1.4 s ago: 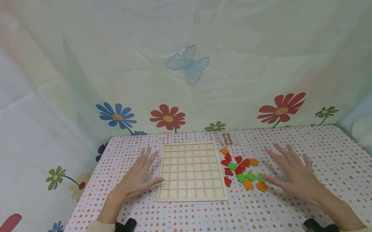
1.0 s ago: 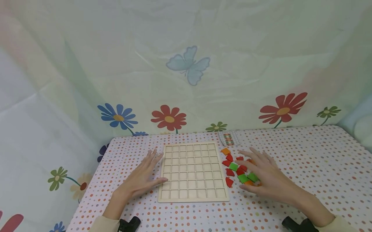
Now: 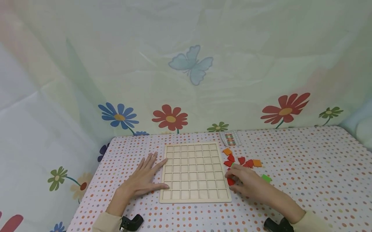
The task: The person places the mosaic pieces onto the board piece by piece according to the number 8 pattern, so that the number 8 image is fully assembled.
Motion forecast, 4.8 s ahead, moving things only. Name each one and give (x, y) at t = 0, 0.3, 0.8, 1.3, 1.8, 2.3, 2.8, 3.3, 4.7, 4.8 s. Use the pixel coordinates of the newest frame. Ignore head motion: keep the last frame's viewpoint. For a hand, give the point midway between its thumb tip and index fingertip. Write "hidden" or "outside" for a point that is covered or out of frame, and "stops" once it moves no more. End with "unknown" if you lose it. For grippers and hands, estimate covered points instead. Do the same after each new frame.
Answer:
red quarter-circle tile: (231, 182) (231, 182) (234, 182) (221, 168) (197, 151) (187, 150) (183, 153) stops
right hand: (235, 185) (236, 184) (238, 184) (226, 172) (203, 153) (194, 151) (190, 152) (191, 153) (221, 162) (229, 166)

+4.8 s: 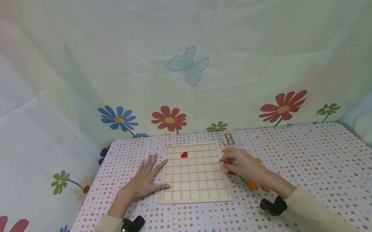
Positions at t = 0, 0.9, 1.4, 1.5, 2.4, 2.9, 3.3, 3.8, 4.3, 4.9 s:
orange square tile: (252, 185) (252, 186) (252, 187) (251, 187) (250, 185) (212, 156) (195, 151) (190, 153) stops
right hand: (228, 165) (257, 190) (257, 189) (257, 188) (254, 186) (218, 157) (201, 151) (197, 151) stops

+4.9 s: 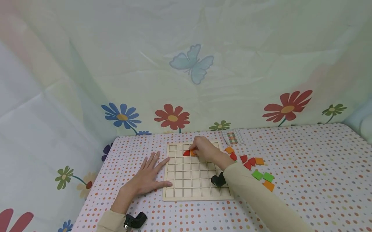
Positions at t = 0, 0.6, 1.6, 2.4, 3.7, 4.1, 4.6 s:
red quarter-circle tile: (234, 171) (234, 171) (234, 171) (232, 170) (221, 158) (205, 150) (200, 152)
right hand: (199, 150) (200, 151) (238, 170) (236, 173) (227, 158) (212, 150) (207, 150)

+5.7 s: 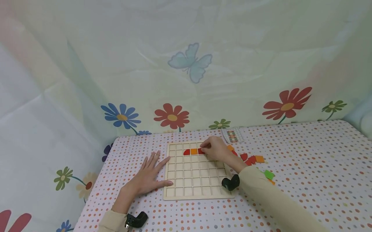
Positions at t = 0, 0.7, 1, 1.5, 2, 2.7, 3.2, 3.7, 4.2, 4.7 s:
green square tile: (248, 176) (248, 176) (248, 176) (248, 174) (246, 173) (247, 173) (246, 176) (247, 176) (234, 167) (197, 156)
right hand: (210, 148) (244, 159) (251, 171) (253, 176) (253, 174) (253, 175) (254, 177) (254, 177) (240, 169) (206, 155)

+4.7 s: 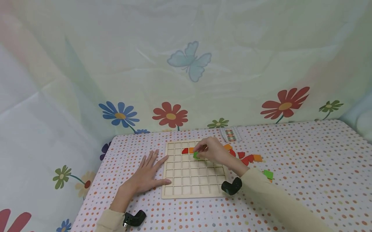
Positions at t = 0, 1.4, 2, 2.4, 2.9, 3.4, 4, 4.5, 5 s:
green square tile: (196, 155) (185, 158) stops
green square tile: (257, 172) (257, 172) (257, 172) (257, 172) (257, 172) (258, 172) (258, 172) (226, 158) (204, 154)
right hand: (204, 154) (191, 156) (193, 156) (220, 156) (260, 171) (263, 172) (262, 173) (232, 160) (209, 153)

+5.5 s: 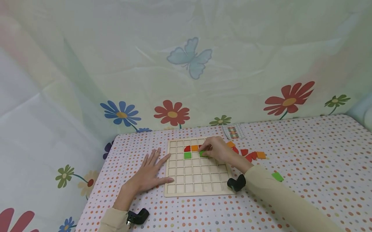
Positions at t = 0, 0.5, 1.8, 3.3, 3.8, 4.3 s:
orange square tile: (261, 155) (261, 155) (261, 155) (259, 154) (261, 160) (263, 165)
right hand: (208, 154) (208, 154) (209, 154) (261, 156) stops

